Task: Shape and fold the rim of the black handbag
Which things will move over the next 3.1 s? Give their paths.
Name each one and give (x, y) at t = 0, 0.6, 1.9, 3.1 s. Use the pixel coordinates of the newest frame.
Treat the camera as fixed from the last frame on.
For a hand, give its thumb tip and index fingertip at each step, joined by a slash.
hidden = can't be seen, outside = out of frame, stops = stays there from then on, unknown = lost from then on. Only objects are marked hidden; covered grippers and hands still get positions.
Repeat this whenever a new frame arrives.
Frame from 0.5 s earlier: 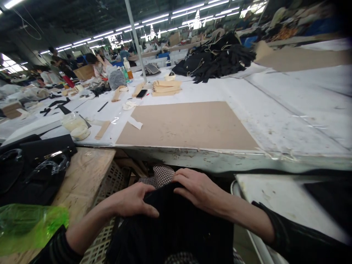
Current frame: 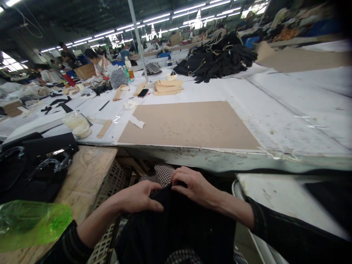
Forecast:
left hand: (162, 211)/(167, 203) (160, 208)/(167, 204) (150, 229)/(162, 195) (124, 251)/(145, 212)
right hand: (174, 188)/(175, 188) (174, 193)/(174, 190) (174, 188)/(170, 191) (176, 201)/(162, 194)

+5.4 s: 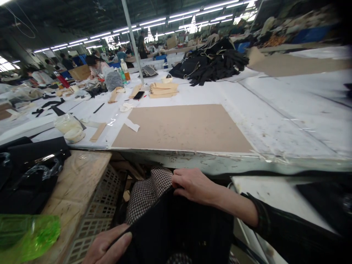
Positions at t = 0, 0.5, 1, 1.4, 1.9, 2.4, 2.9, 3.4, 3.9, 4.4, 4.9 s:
black handbag: (179, 229) (176, 233) (175, 234) (172, 234) (173, 226) (173, 222) (173, 230) (167, 242) (169, 239) (171, 233) (172, 232)
right hand: (178, 193)/(179, 188) (183, 205)/(187, 205) (175, 208)/(170, 196) (167, 200)/(176, 201) (170, 199)/(184, 198) (171, 194)/(185, 195) (167, 195)/(177, 200) (162, 200)/(174, 202) (165, 204)/(170, 208) (170, 197)/(178, 202) (172, 196)/(181, 198)

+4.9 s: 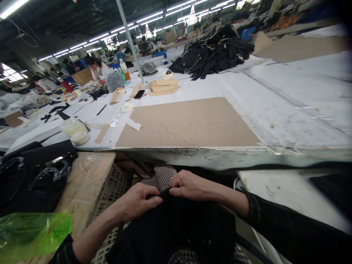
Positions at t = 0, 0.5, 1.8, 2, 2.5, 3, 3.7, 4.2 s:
black handbag: (175, 227) (178, 227) (150, 228) (149, 226) (150, 229) (153, 231) (152, 236) (155, 241)
left hand: (163, 200)/(155, 208) (171, 193)/(167, 201) (145, 212)/(150, 213) (144, 208)/(153, 205) (145, 208)/(153, 206) (145, 211)/(153, 207) (157, 222)/(158, 211) (172, 206)/(166, 211)
right hand: (174, 193)/(184, 194) (179, 201)/(183, 202) (180, 201)/(170, 197) (177, 195)/(170, 195) (178, 199)/(172, 198) (177, 207)/(179, 210) (179, 215)/(182, 217) (178, 217)/(186, 220)

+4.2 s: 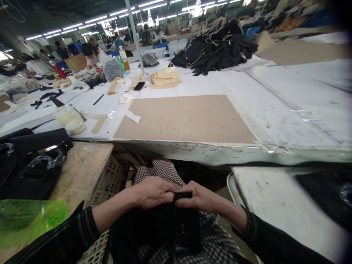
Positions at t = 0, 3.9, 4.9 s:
black handbag: (155, 227) (170, 205) (175, 227)
left hand: (172, 196)/(166, 201) (142, 207)/(148, 201) (149, 223)/(150, 236)
right hand: (178, 206)/(185, 209) (191, 190)/(187, 190) (173, 192)/(172, 184)

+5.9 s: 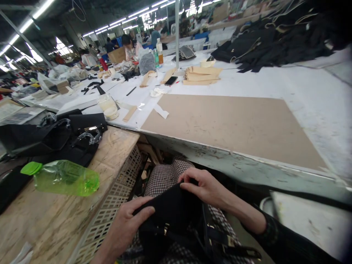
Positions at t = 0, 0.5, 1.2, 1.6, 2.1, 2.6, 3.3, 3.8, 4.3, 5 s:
black handbag: (180, 221) (178, 227) (174, 231) (181, 222) (183, 221) (183, 220) (189, 224) (178, 225) (198, 242) (194, 229)
left hand: (154, 206)/(156, 199) (158, 196)/(164, 202) (158, 206)/(163, 187) (181, 195)/(179, 191) (183, 193)/(187, 190) (187, 195)/(189, 193) (201, 192)/(187, 196) (202, 194)/(201, 190) (176, 223)/(180, 216) (181, 203)/(176, 203)
right hand: (182, 184)/(186, 187) (179, 186)/(185, 191) (176, 190)/(180, 190) (192, 189)/(187, 179) (197, 189)/(199, 187) (196, 184)/(200, 185) (200, 185)/(197, 186) (198, 244)/(209, 198) (238, 237)/(217, 212) (220, 222)/(210, 209)

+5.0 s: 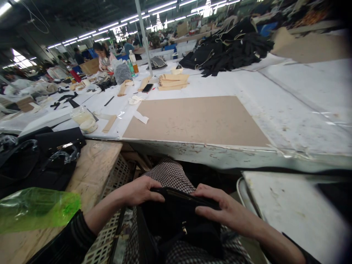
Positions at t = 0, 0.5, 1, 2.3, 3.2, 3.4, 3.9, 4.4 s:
black handbag: (179, 222) (188, 220) (193, 214) (192, 209) (189, 215) (190, 222) (188, 224) (190, 226)
left hand: (165, 201)/(161, 203) (178, 198)/(180, 196) (183, 195)/(180, 199) (183, 192)/(175, 198) (180, 193)/(178, 198) (181, 195)/(178, 199) (175, 195)/(173, 193) (176, 193)/(175, 193)
right hand: (198, 209)/(190, 199) (209, 211)/(201, 198) (218, 211)/(210, 200) (216, 201)/(214, 205) (209, 201)/(211, 212) (203, 213)/(197, 210) (192, 205)/(193, 207) (193, 207)/(191, 206)

